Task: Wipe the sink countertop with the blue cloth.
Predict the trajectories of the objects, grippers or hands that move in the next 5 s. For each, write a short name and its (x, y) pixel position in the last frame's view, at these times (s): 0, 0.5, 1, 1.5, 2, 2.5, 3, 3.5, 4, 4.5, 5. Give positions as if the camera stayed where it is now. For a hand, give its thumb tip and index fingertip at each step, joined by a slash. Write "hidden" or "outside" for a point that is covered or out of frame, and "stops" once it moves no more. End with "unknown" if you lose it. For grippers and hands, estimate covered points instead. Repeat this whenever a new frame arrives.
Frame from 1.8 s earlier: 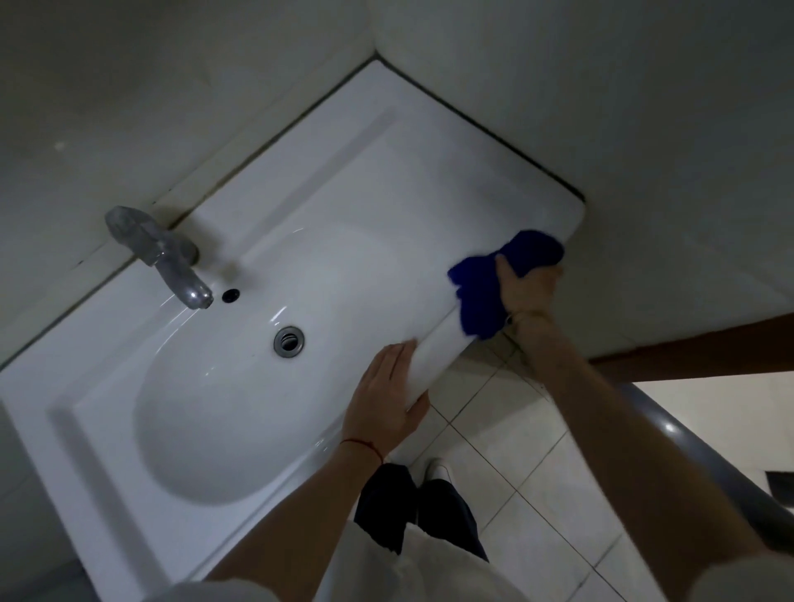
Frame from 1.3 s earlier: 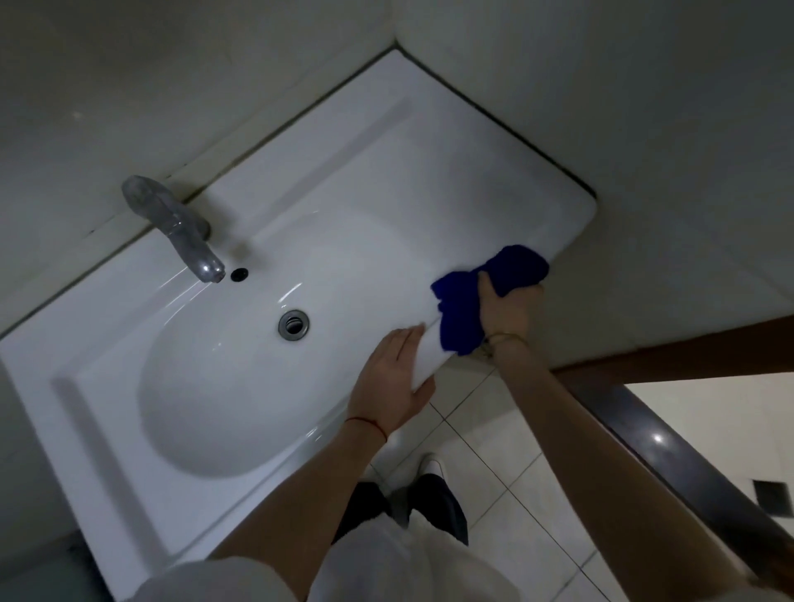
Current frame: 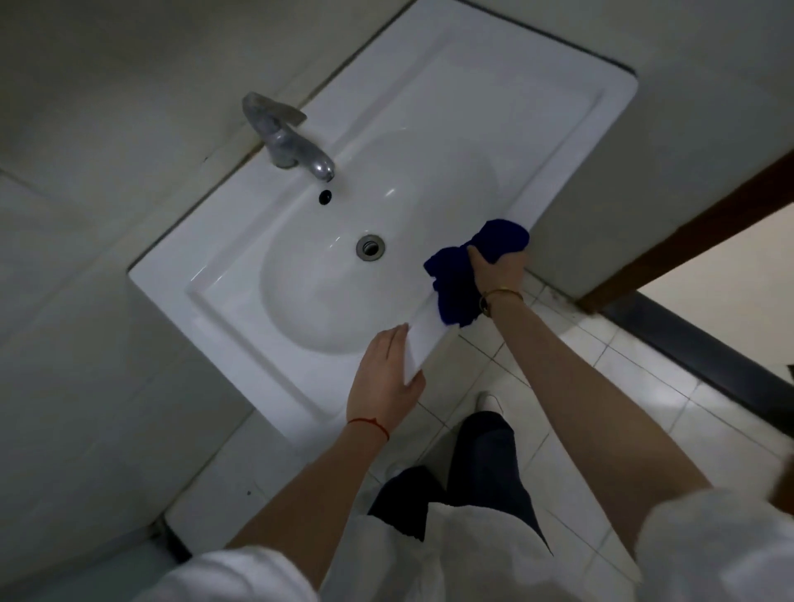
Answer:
blue cloth: (471, 266) (443, 304) (494, 233) (552, 166) (587, 124) (576, 141) (571, 145) (561, 157) (493, 241) (438, 310) (447, 299)
left hand: (419, 371)/(403, 325) (420, 377)/(408, 337) (429, 358)/(407, 319) (518, 247)/(507, 207) (551, 205)/(533, 168) (547, 210)/(532, 168) (548, 211)/(532, 169) (518, 247)/(500, 206) (448, 335)/(429, 294) (415, 380)/(397, 333) (411, 382)/(388, 338)
right hand: (467, 246)/(500, 251) (439, 285)/(473, 288) (496, 211)/(530, 224) (558, 137)/(595, 156) (589, 99)/(619, 115) (580, 110)/(606, 131) (574, 121)/(602, 139) (561, 128)/(592, 147) (489, 221)/(525, 229) (435, 292)/(473, 296) (438, 279)/(483, 282)

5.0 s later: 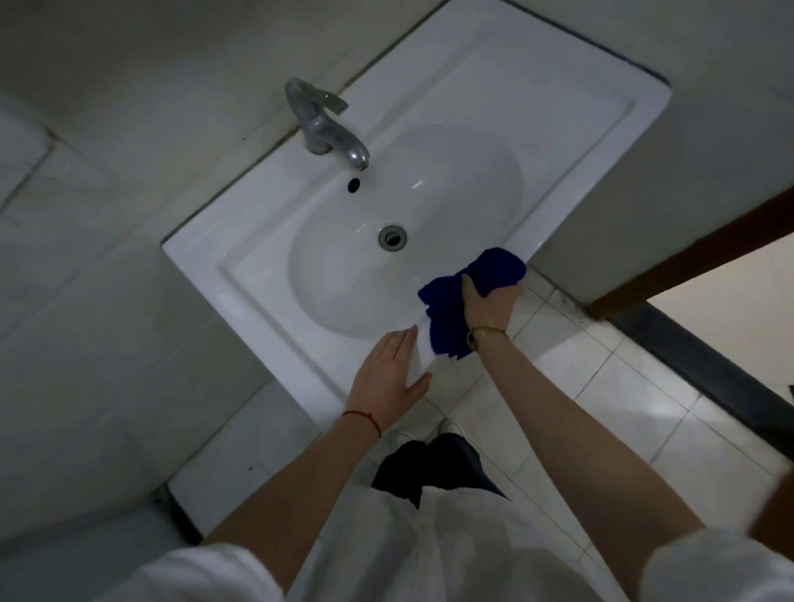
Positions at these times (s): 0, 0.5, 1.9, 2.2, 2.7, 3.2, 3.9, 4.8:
blue cloth: (468, 294) (464, 337) (308, 312) (276, 261) (287, 243) (255, 204) (286, 182) (257, 209)
left hand: (428, 371)/(410, 327) (370, 368)/(355, 346) (244, 291)/(214, 281) (238, 284)/(206, 275) (239, 287)/(204, 274) (241, 290)/(201, 277) (243, 289)/(198, 279) (243, 288)/(195, 282)
right hand: (463, 274)/(504, 281) (459, 321)/(490, 286) (300, 321)/(274, 294) (268, 265)/(254, 255) (282, 228)/(266, 223) (248, 228)/(233, 200) (272, 204)/(263, 175) (245, 226)/(232, 201)

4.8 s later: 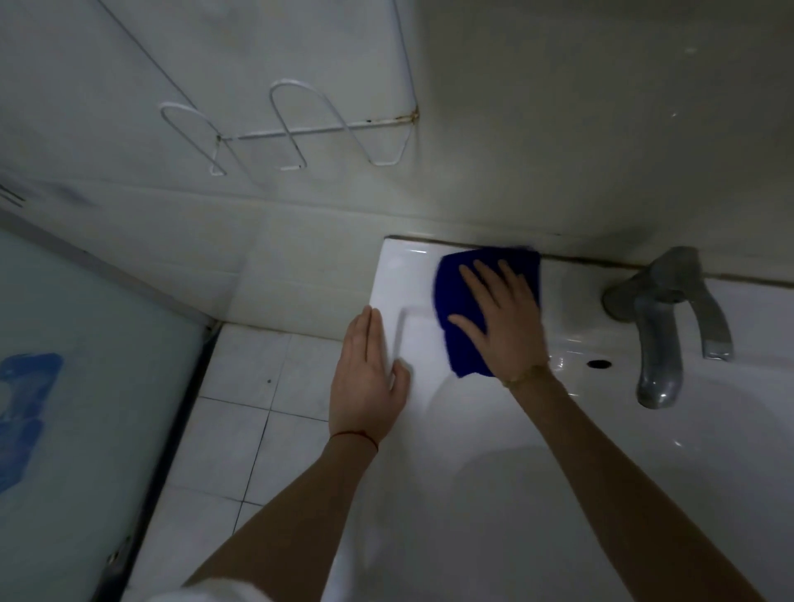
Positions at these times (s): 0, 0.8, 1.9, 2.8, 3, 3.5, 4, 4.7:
blue cloth: (485, 305) (519, 306) (555, 316) (473, 299) (501, 305) (456, 300) (472, 302) (417, 297)
right hand: (458, 311)/(473, 272) (476, 312)/(498, 270) (511, 325)/(535, 279) (429, 314)/(442, 260) (460, 318)/(474, 267) (417, 314)/(426, 262) (428, 306)/(448, 259) (385, 305)/(374, 271)

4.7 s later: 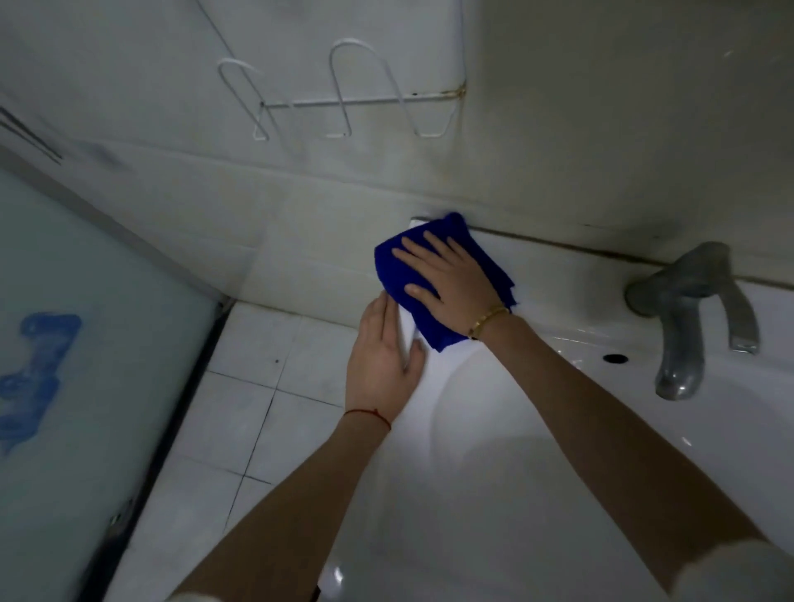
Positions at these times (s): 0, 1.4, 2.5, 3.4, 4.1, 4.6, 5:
blue cloth: (440, 279) (369, 471) outside outside outside (426, 580) (436, 550)
left hand: (416, 337)/(387, 291) (323, 570)/(316, 499) (360, 566)/(372, 516) outside/(527, 600) outside/(476, 575) (358, 468)/(369, 421) (365, 433)/(376, 386)
right hand: (409, 284)/(400, 251) (335, 489)/(331, 444) outside outside outside (381, 561)/(396, 527) (401, 517)/(412, 492)

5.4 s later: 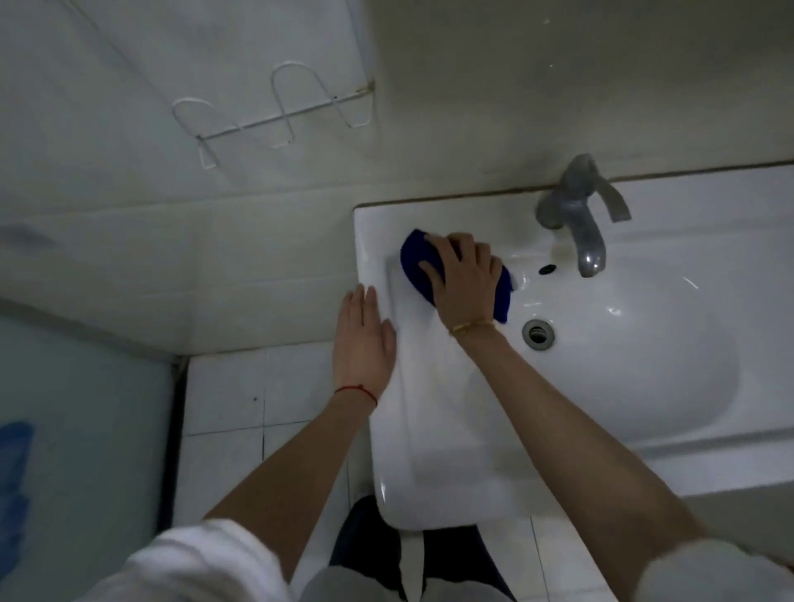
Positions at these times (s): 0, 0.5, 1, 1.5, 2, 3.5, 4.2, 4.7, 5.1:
blue cloth: (453, 276) (466, 240) (468, 241) (476, 241) (460, 241) (433, 244) (469, 240) (465, 240) (421, 244)
left hand: (382, 320)/(365, 294) (393, 305)/(367, 272) stops
right hand: (432, 261)/(438, 246) (442, 244)/(446, 210) (443, 251)/(444, 213) (450, 248)/(451, 212) (436, 251)/(435, 215) (409, 255)/(406, 217) (449, 247)/(448, 218) (443, 248)/(440, 217) (400, 253)/(395, 224)

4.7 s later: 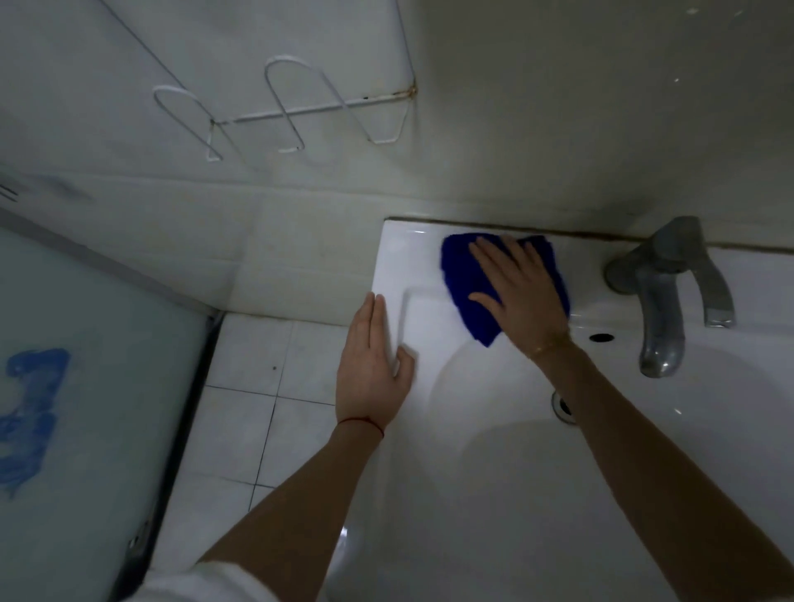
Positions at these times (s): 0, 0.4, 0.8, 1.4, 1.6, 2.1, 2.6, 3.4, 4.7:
blue cloth: (502, 284) (449, 279) (481, 283) (464, 281) (487, 286) (454, 283) (458, 283) (498, 289) (539, 291)
right hand: (473, 290)/(479, 250) (421, 286)/(425, 248) (450, 282)/(461, 245) (431, 283)/(441, 244) (457, 292)/(465, 250) (425, 292)/(429, 248) (426, 289)/(435, 244) (470, 294)/(478, 250) (503, 295)/(518, 252)

